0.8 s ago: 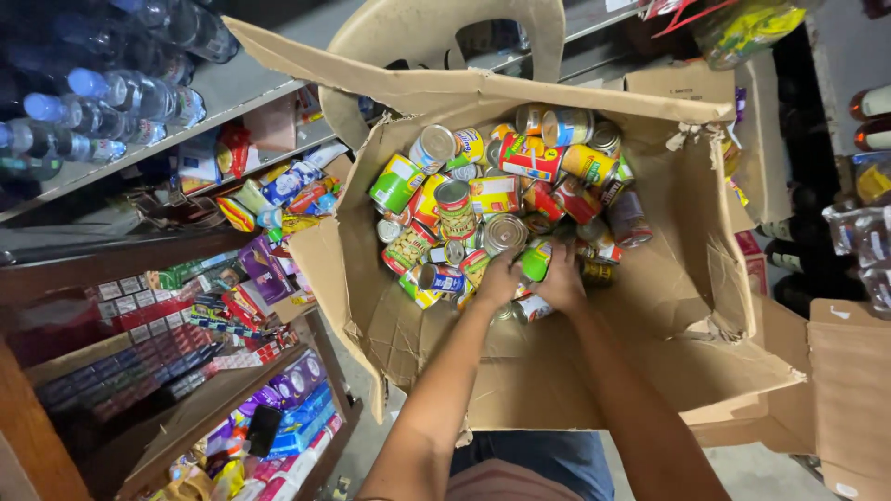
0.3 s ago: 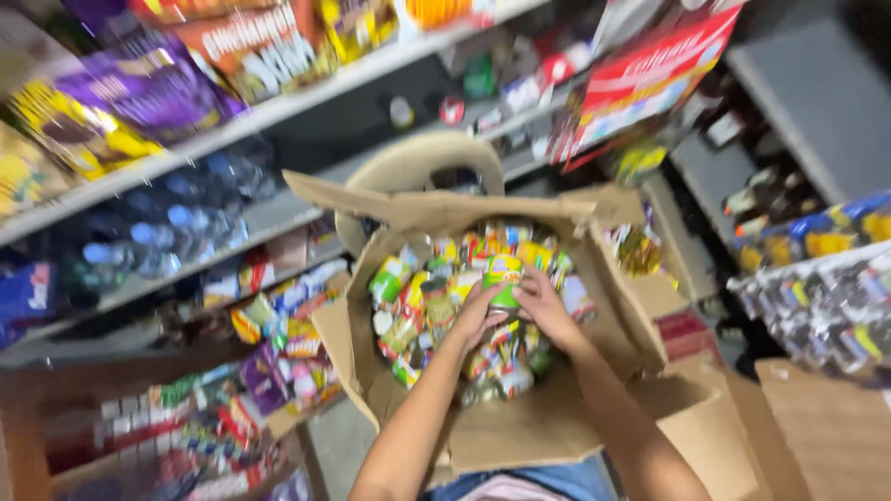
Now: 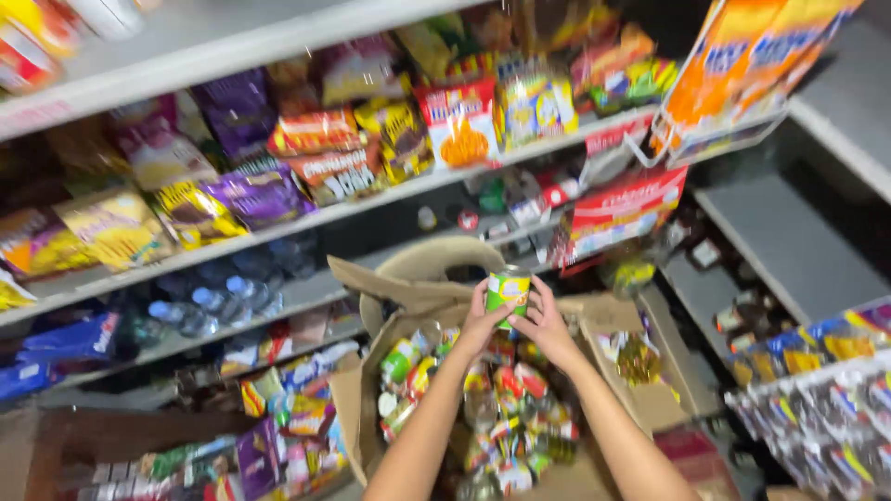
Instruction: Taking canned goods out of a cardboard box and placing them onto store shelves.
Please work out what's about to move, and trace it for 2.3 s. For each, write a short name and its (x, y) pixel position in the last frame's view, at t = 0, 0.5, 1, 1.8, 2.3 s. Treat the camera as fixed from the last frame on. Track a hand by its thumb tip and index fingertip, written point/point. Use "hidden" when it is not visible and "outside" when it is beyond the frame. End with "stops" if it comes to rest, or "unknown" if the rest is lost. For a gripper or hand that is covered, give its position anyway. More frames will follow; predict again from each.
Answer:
small can with green and yellow label: (507, 294) (567, 43) outside outside outside
left hand: (510, 302)/(496, 277) (573, 83)/(524, 40) outside outside outside
right hand: (511, 317)/(530, 273) (560, 94)/(597, 19) outside outside outside

